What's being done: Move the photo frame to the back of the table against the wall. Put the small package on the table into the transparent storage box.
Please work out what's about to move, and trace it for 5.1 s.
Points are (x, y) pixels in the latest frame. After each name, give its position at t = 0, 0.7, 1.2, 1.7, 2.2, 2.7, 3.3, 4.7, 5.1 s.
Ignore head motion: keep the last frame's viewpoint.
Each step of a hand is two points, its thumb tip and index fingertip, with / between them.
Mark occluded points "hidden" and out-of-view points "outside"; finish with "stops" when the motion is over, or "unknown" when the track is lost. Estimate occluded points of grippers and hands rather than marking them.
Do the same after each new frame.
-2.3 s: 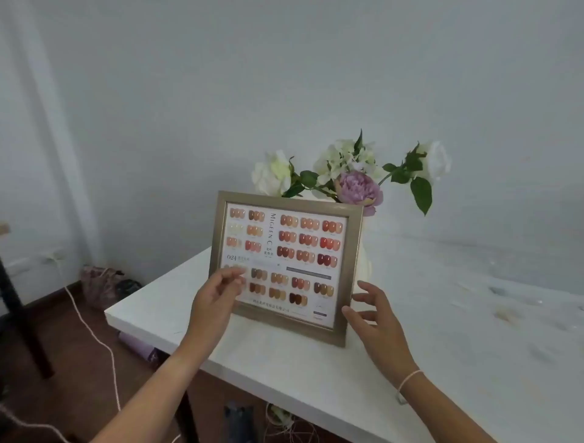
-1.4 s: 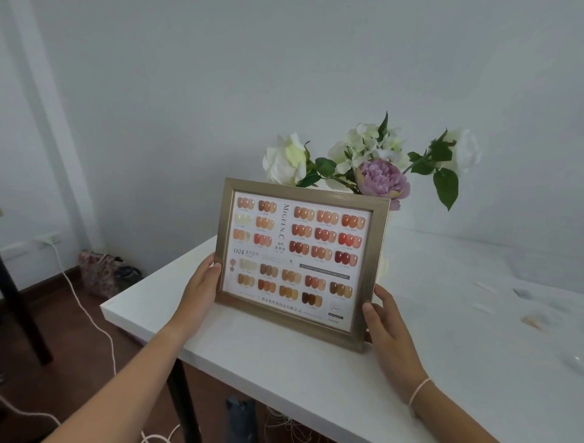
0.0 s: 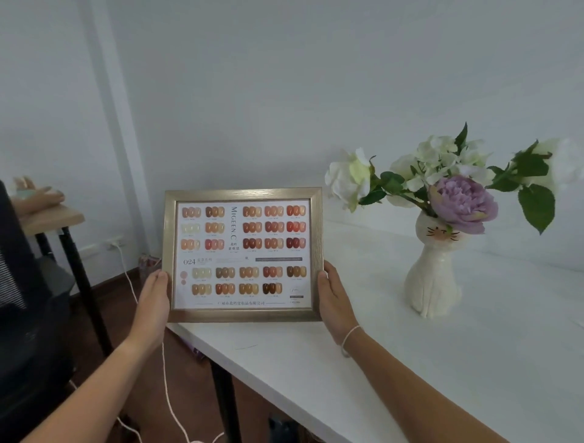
gold photo frame with nail color chart: (244, 255) (290, 220) (322, 215) (324, 220) (325, 220) (326, 226) stops
left hand: (164, 272)/(178, 269) (229, 232)/(239, 233) (268, 223)/(275, 221) (270, 230)/(279, 227) (272, 230)/(281, 227) (269, 239)/(266, 232) (303, 285)/(306, 273) outside/(580, 358) outside
right hand: (319, 269)/(310, 259) (352, 232)/(342, 225) (377, 231)/(371, 224) (379, 236)/(379, 227) (381, 237)/(383, 229) (374, 249)/(386, 236) (390, 308)/(393, 284) outside outside

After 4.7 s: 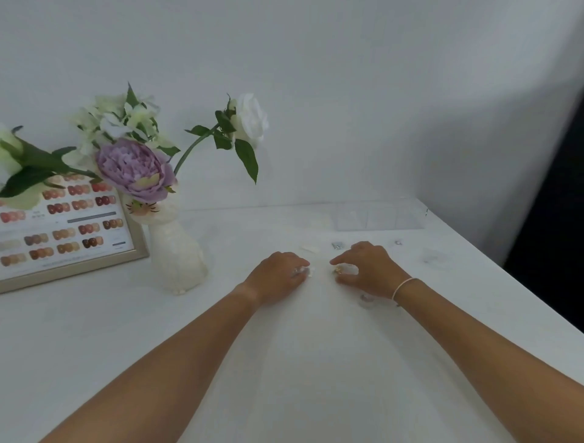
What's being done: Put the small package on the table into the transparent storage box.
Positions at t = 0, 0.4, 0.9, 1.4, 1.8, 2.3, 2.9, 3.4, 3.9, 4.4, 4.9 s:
small clear packet of pinkish charms: (305, 271) (304, 267) (309, 248) (329, 195) (341, 191) (343, 201) (340, 209) hidden hidden hidden hidden
small packet of gold charms: (342, 270) (343, 269) (356, 234) (367, 187) (362, 189) (361, 193) (350, 210) (342, 220) stops
small clear packet of pale charms: (310, 248) (310, 248) (310, 248) (310, 248) (310, 248) (310, 248) (310, 248) (310, 248) (313, 249) (313, 241) (313, 234)
left hand: (306, 269)/(298, 275) (300, 268)/(302, 272) (303, 250)/(308, 236) (318, 196)/(329, 186) (329, 184)/(342, 182) (337, 188)/(348, 173) (330, 196)/(341, 185) (311, 225)/(321, 222) (307, 245)/(313, 243) (308, 240)/(310, 235) (307, 232)/(312, 229)
right hand: (335, 273)/(329, 260) (335, 262)/(329, 262) (358, 227)/(349, 231) (377, 184)/(359, 180) (370, 182)/(365, 179) (369, 181)/(363, 183) (355, 194)/(348, 197) (344, 208)/(337, 209) (337, 243)/(335, 235) (339, 244)/(346, 234) (338, 244)/(339, 237)

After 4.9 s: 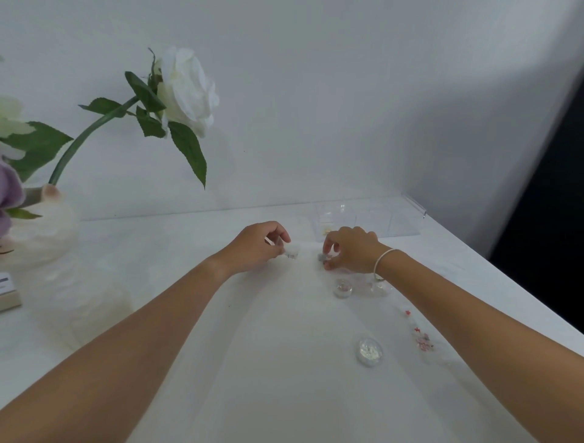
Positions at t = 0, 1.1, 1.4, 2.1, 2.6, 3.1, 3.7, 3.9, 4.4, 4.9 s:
small clear packet of pale charms: (290, 250) (327, 207) (330, 220) (325, 231) hidden hidden hidden hidden hidden hidden
small packet of silver rhinestones: (325, 258) (354, 207) (357, 199) (337, 233) stops
small round jar of white beads: (343, 288) (343, 288) (343, 288) (343, 288) (343, 288) (342, 287) (357, 210) (365, 190) (356, 215) (366, 220)
small round clear jar: (355, 263) (355, 263) (355, 263) (355, 263) (355, 263) (359, 264) (386, 228) (392, 213) stops
left hand: (282, 247)/(289, 244) (321, 189)/(330, 189) (321, 205)/(332, 206) (309, 210)/(321, 207) (340, 274)/(347, 266) (346, 293)/(349, 284) (359, 214)/(360, 209) (367, 191)/(365, 189) (357, 211)/(353, 205) (356, 198)/(355, 196)
right hand: (322, 261)/(323, 250) (368, 196)/(367, 191) (362, 180)/(359, 183) (345, 203)/(336, 201) (353, 259)/(349, 248) (356, 265)/(352, 258) (380, 230)/(380, 223) (387, 217)/(391, 211) (388, 211)/(398, 211) (389, 214)/(400, 212)

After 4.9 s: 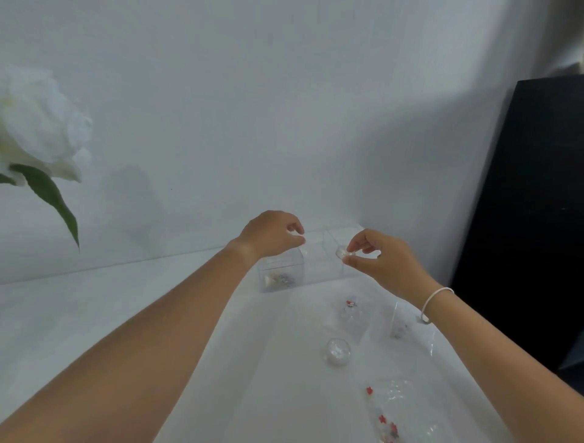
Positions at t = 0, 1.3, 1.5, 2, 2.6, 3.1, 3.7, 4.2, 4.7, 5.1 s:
small round clear jar: (343, 253) (315, 251) (313, 255) (313, 255) (313, 255) (313, 255) hidden hidden hidden hidden
small round clear jar of pinkish beads: (337, 352) (337, 352) (337, 352) (337, 352) (337, 353) (347, 334) (358, 233) (348, 249) (347, 250) (330, 241)
small round jar of white flakes: outside outside outside outside outside (305, 416) (313, 241) (310, 258) (313, 256) hidden
left hand: (303, 237)/(303, 234) (263, 257)/(262, 241) (262, 257)/(262, 240) (265, 293)/(266, 272) outside (311, 432)/(317, 415) (314, 242)/(313, 240) (316, 259)/(309, 253) (314, 242)/(311, 241) (263, 256)/(263, 246)
right hand: (340, 256)/(350, 254) (315, 242)/(312, 239) (312, 229)/(308, 233) (334, 333)/(329, 315) (334, 357)/(325, 344) (342, 343)/(335, 329) (353, 233)/(356, 229) (345, 251)/(345, 245) (342, 251)/(343, 244) (328, 246)/(327, 240)

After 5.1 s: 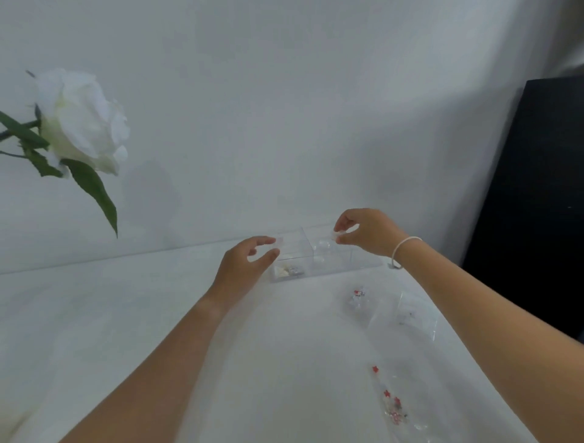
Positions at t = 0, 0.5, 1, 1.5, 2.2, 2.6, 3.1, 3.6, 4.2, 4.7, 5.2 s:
small round clear jar of pinkish beads: (339, 235) (331, 254) (332, 260) hidden hidden hidden hidden hidden hidden hidden hidden
clear bag with one red charm: (359, 300) (359, 300) (359, 300) (359, 300) (354, 298) (344, 292) (366, 218) (368, 236) (364, 258) stops
clear bag of tiny silver charms: (412, 315) (412, 315) (412, 315) (412, 315) (409, 313) (409, 303) (414, 270) (410, 268) (408, 265) (394, 238) (368, 224)
left hand: (276, 248)/(276, 238) (275, 251)/(277, 240) (275, 251)/(275, 240) (310, 270)/(314, 256) (348, 309)/(342, 284) (330, 298)/(334, 271) (340, 207)/(348, 199) (346, 201)/(361, 201) (354, 221)/(363, 214) (374, 302)/(381, 294) (410, 381)/(403, 346)
right hand: (337, 239)/(336, 233) (327, 253)/(326, 246) (330, 240)/(327, 241) (405, 302)/(394, 283) (407, 313)/(408, 296) (418, 283)/(414, 281) (431, 248)/(424, 247) (430, 249)/(419, 245) (421, 246)/(413, 244) (410, 219)/(401, 216) (377, 205)/(366, 205)

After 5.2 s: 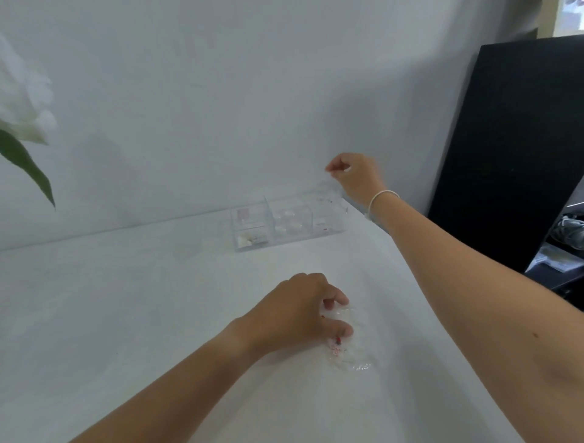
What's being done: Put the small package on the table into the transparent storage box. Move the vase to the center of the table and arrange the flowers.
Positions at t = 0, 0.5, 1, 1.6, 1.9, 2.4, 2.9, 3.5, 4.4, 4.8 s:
clear bag of tiny silver charms: (328, 191) (324, 211) hidden hidden hidden hidden hidden hidden hidden hidden
clear bag of red flower charms: (349, 343) (343, 335) (327, 283) (328, 191) (323, 193) (328, 214) (328, 214) (328, 214) hidden hidden
left hand: (356, 327)/(354, 299) (341, 311)/(343, 307) (325, 256)/(326, 257) (318, 170)/(319, 173) (308, 171)/(314, 175) (309, 184)/(312, 184) (297, 222)/(303, 214) (44, 431)/(66, 407) outside outside
right hand: (336, 171)/(325, 172) (329, 189)/(316, 190) (363, 245)/(357, 235) (351, 257)/(355, 242) (350, 256)/(354, 242) (351, 255)/(354, 243) (355, 260)/(356, 249) (204, 378)/(209, 341) outside outside

